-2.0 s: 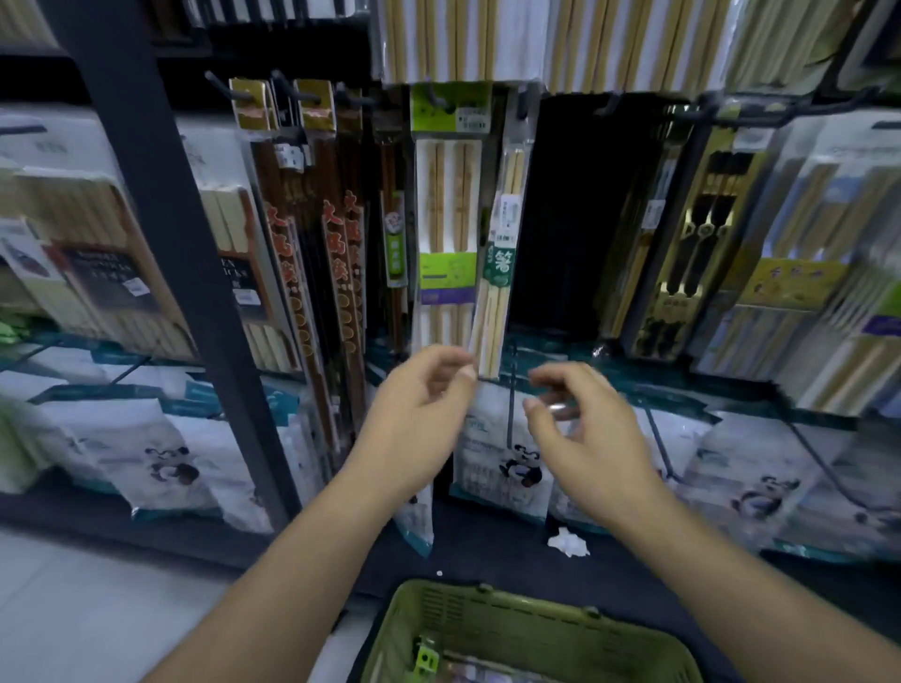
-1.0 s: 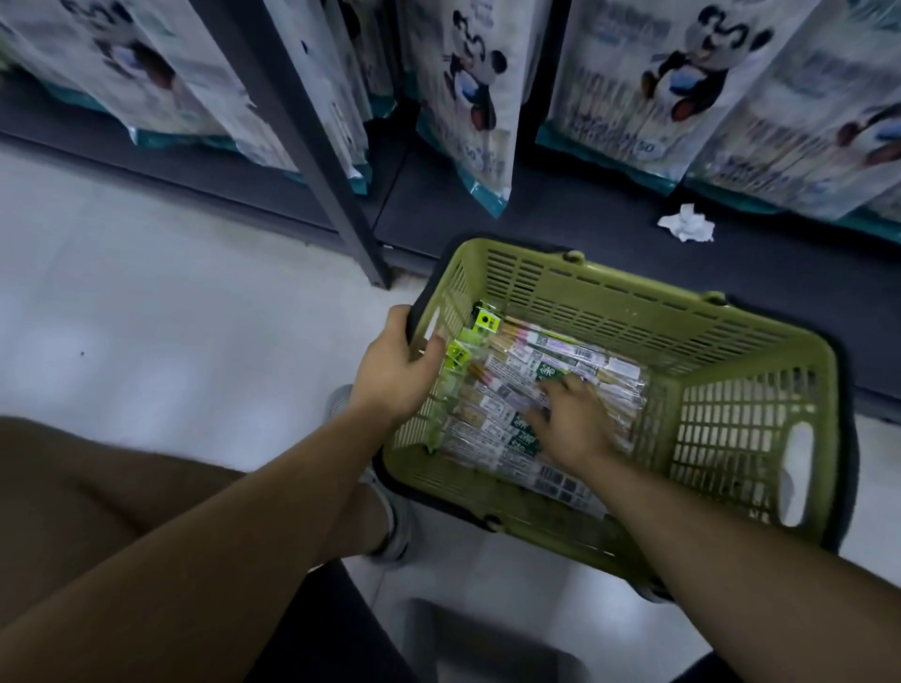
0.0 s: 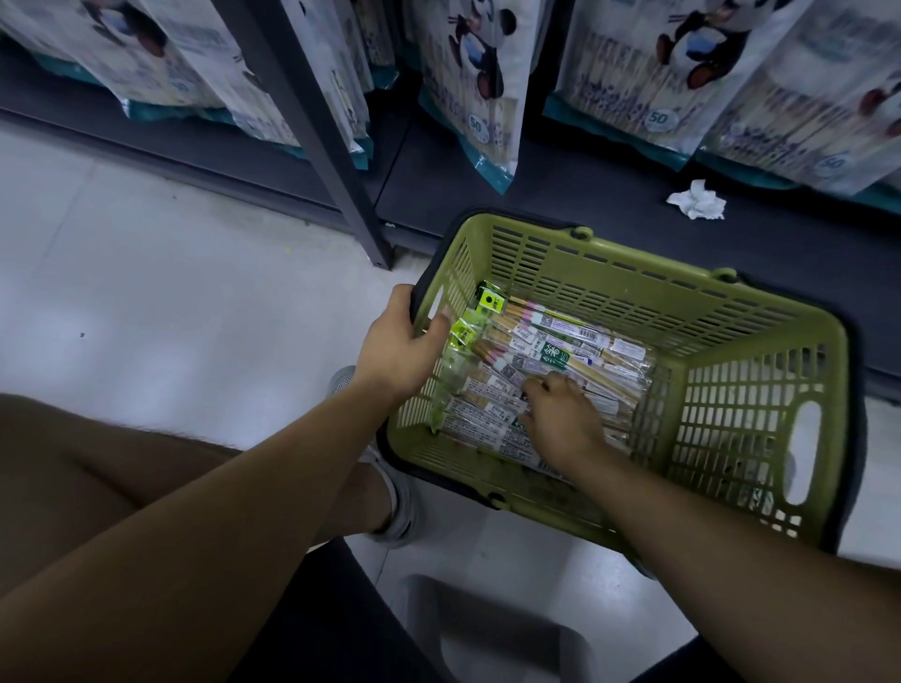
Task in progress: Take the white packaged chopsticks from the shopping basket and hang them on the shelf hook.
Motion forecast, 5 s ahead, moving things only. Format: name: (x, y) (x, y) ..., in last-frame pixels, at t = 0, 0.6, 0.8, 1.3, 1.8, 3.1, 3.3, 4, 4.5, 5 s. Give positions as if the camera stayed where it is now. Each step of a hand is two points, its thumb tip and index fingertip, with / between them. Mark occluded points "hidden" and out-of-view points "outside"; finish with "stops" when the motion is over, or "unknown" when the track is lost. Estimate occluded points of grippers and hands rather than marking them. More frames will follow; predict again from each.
bunch of white packaged chopsticks: hidden hidden hidden hidden hidden (393, 344) (400, 341) (405, 336) (408, 335) (461, 350)
white chopstick pack: hidden (527, 344) (486, 332) (422, 321) (430, 319) hidden hidden hidden hidden hidden
left hand: (444, 307)/(431, 310) (449, 292)/(446, 278) (493, 294)/(506, 315) (420, 265)/(432, 299) (434, 265)/(441, 301) (437, 301)/(415, 317) (440, 308)/(418, 319) (440, 309)/(423, 315) (439, 305)/(434, 314) (467, 300)/(480, 298)
right hand: (528, 412)/(526, 380) (520, 357)/(526, 346) (481, 344)/(481, 333) (554, 370)/(564, 349) (555, 373)/(567, 362) (526, 442)/(529, 402) (519, 435)/(531, 404) (511, 429)/(528, 419) (539, 366)/(545, 362) (463, 325)/(474, 298)

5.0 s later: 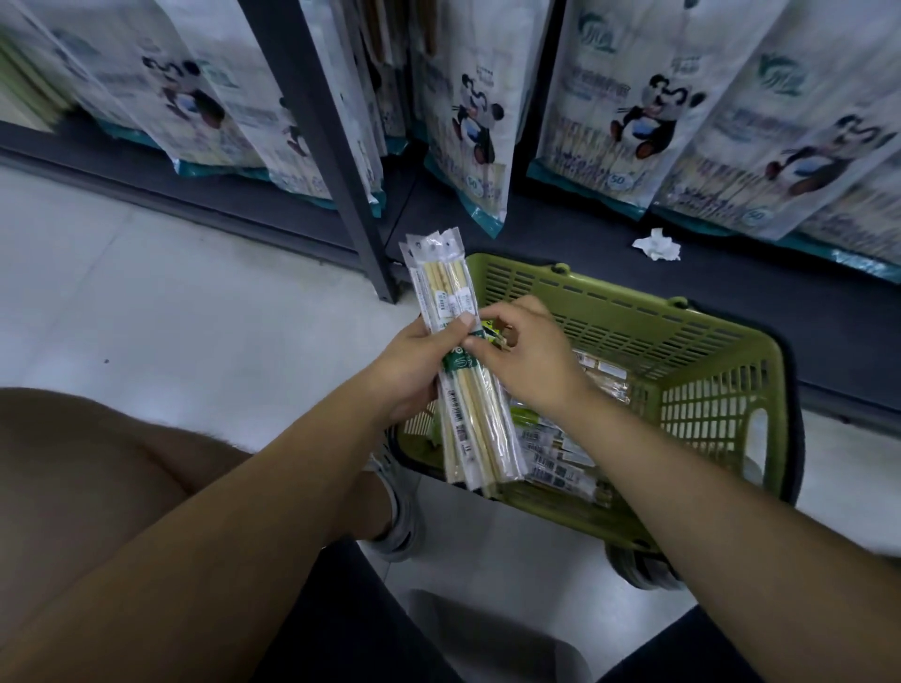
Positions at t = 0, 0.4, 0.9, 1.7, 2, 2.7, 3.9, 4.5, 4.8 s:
bunch of white packaged chopsticks: (462, 360) (421, 347) (420, 354) (423, 354) (423, 353) (424, 353) (497, 241) hidden hidden
left hand: (467, 318)/(477, 318) (442, 320)/(440, 312) (440, 331)/(440, 326) (442, 331)/(439, 324) (442, 331)/(439, 325) (442, 332)/(438, 325) (575, 222)/(572, 185) unknown
right hand: (464, 338)/(472, 317) (497, 387)/(497, 384) (518, 471)/(525, 453) (529, 472)/(527, 467) (525, 465)/(536, 468) (530, 465)/(533, 453) (584, 172)/(575, 188) unknown

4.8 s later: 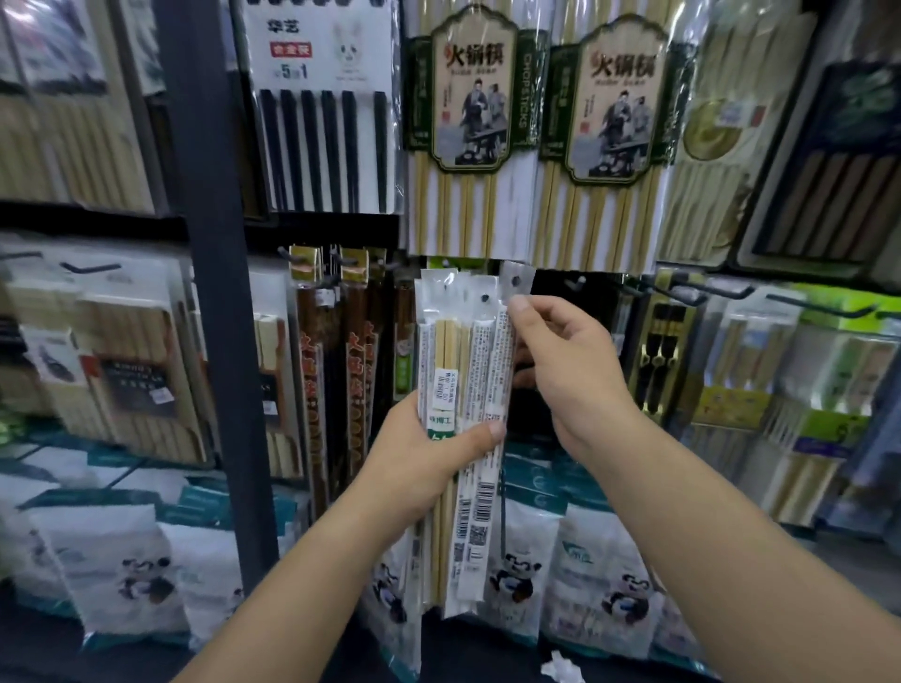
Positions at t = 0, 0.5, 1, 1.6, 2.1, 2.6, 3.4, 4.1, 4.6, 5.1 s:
bunch of white packaged chopsticks: (448, 434) (425, 433) (420, 433) (424, 434) (431, 432) (410, 426) (415, 428) stops
white chopstick pack: (490, 439) (494, 423) (498, 416) (502, 391) (494, 384) hidden hidden hidden hidden hidden
white chopstick pack: hidden (453, 441) (446, 438) (451, 440) (461, 442) (492, 421) (498, 371) hidden hidden hidden
white chopstick pack: hidden hidden hidden hidden hidden (438, 438) (453, 437) (475, 429) (498, 407) (509, 397)
left hand: (500, 425)/(493, 390) (474, 404)/(466, 390) (470, 407)/(460, 397) (472, 415)/(461, 399) (488, 419)/(477, 395) (446, 395)/(451, 378) (462, 406)/(457, 384) (477, 411)/(471, 384) (459, 402)/(454, 415) (465, 402)/(456, 390)
right hand: (514, 299)/(500, 309) (515, 281)/(497, 303) (520, 287)/(517, 320) (521, 286)/(512, 311) (471, 321)/(467, 340) (509, 296)/(503, 302) (523, 291)/(514, 309) (497, 300)/(483, 318) (525, 279)/(510, 307) (522, 289)/(512, 321)

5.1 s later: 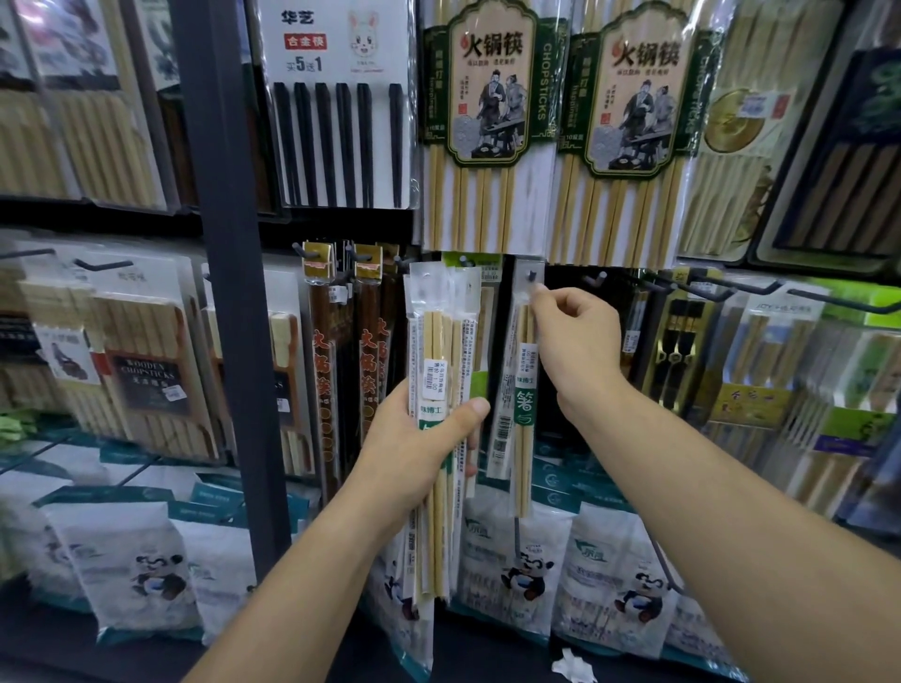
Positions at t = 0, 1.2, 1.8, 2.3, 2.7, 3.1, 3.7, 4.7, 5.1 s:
white chopstick pack: (460, 430) (532, 413) (513, 384) (513, 384) hidden hidden hidden hidden hidden
white chopstick pack: hidden hidden hidden (478, 442) (516, 419) (530, 415) (512, 390) hidden hidden
white chopstick pack: hidden hidden hidden hidden hidden hidden (467, 447) (515, 407) (513, 381)
left hand: (483, 400)/(474, 387) (478, 401)/(473, 399) (492, 416)/(477, 404) (476, 386)/(488, 392) (459, 376)/(462, 407) (458, 371)/(460, 419) (497, 395)/(486, 394) (466, 383)/(480, 385) (474, 386)/(481, 384)
right hand: (539, 285)/(528, 317) (542, 277)/(534, 309) (491, 317)/(495, 341) (493, 322)/(485, 325) (539, 278)/(526, 300) (541, 283)/(529, 323) (478, 331)/(484, 351) (540, 284)/(528, 312) (543, 290)/(538, 312)

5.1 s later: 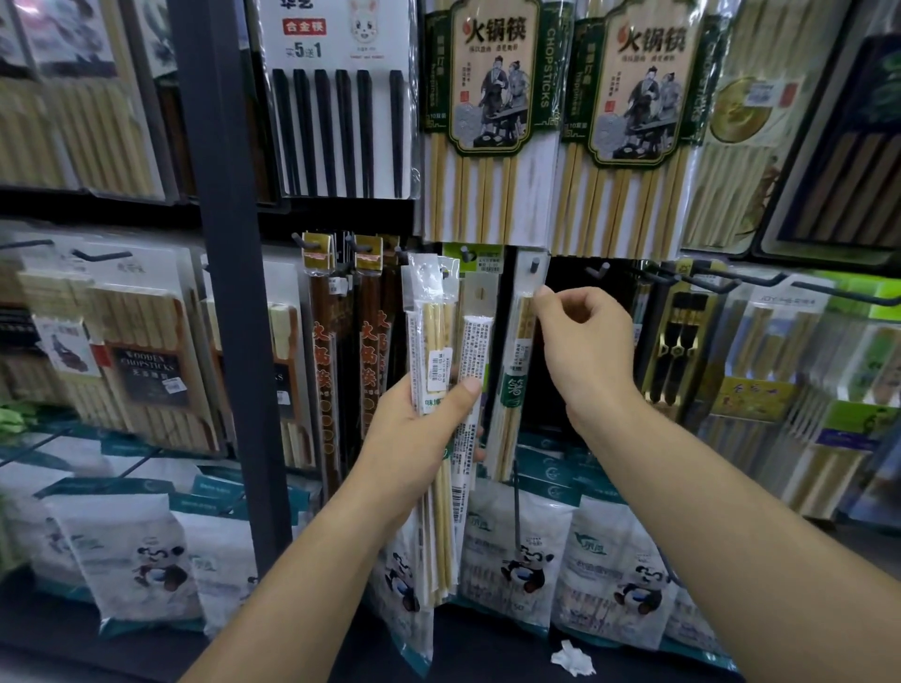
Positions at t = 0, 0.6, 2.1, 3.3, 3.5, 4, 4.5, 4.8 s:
bunch of white packaged chopsticks: (436, 425) (442, 424) (436, 432) (448, 432) (448, 432) (438, 429) (440, 443) (450, 446)
white chopstick pack: (467, 423) (502, 410) hidden hidden hidden hidden hidden hidden
white chopstick pack: hidden hidden (505, 410) (511, 389) (511, 389) (511, 389) (511, 389) hidden
white chopstick pack: hidden hidden (444, 438) (466, 432) (468, 434) (519, 411) (528, 410) (514, 389)
white chopstick pack: hidden hidden hidden hidden hidden (448, 436) (444, 450) (454, 453)
left hand: (475, 378)/(482, 376) (480, 382)/(491, 391) (444, 361)/(460, 395) (472, 368)/(485, 359) (478, 369)/(494, 356) (445, 363)/(465, 381) (457, 366)/(472, 383) (475, 367)/(493, 386)
right hand: (545, 282)/(540, 304) (529, 287)/(516, 307) (538, 283)/(526, 307) (504, 295)/(503, 307) (510, 296)/(504, 310) (542, 275)/(529, 298) (543, 283)/(538, 312) (547, 280)/(540, 311)

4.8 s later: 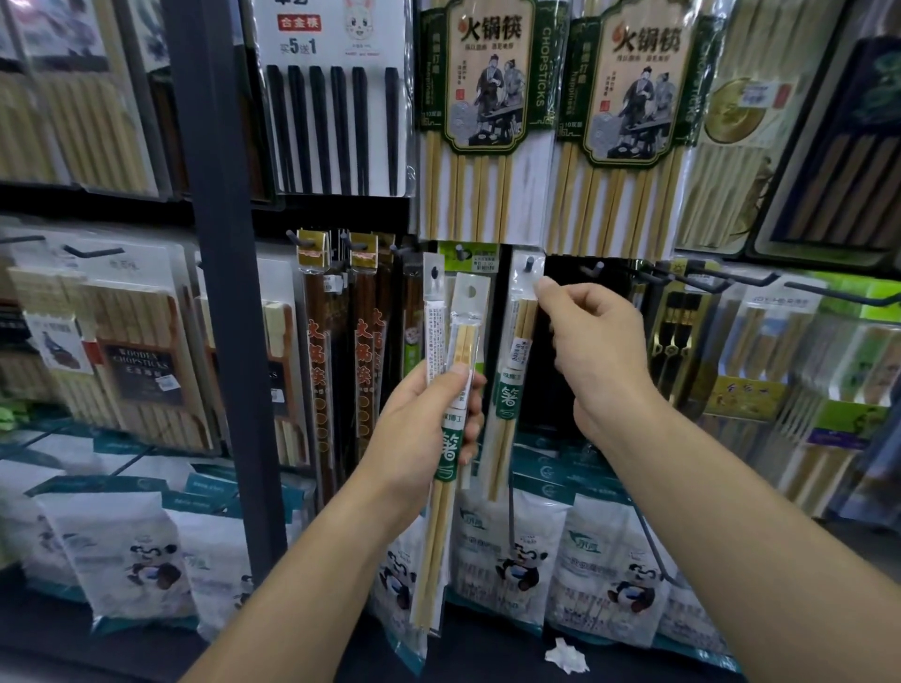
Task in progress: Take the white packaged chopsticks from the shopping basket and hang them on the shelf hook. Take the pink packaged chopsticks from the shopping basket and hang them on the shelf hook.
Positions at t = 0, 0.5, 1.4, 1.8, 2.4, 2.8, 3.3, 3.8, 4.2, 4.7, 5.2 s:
white chopstick pack: (434, 415) (447, 413) (448, 441) (499, 427) (512, 408) (509, 385) (508, 375) (509, 368) (510, 370) (510, 370) hidden
white chopstick pack: (448, 451) (497, 406) (516, 390) hidden hidden hidden hidden hidden hidden hidden hidden
left hand: (469, 365)/(487, 384) (474, 362)/(502, 371) (458, 368)/(463, 393) (510, 358)/(525, 370) (520, 356)/(519, 346) (514, 328)/(491, 308) (522, 305)/(521, 283) (522, 306)/(523, 284) (472, 464)/(479, 450) outside outside
right hand: (542, 279)/(534, 309) (538, 264)/(520, 294) (546, 280)/(540, 300) (536, 284)/(529, 302) (546, 275)/(540, 305) (537, 326)/(544, 299) (526, 318)/(532, 287) (530, 319)/(533, 290) (545, 501)/(537, 486) outside outside

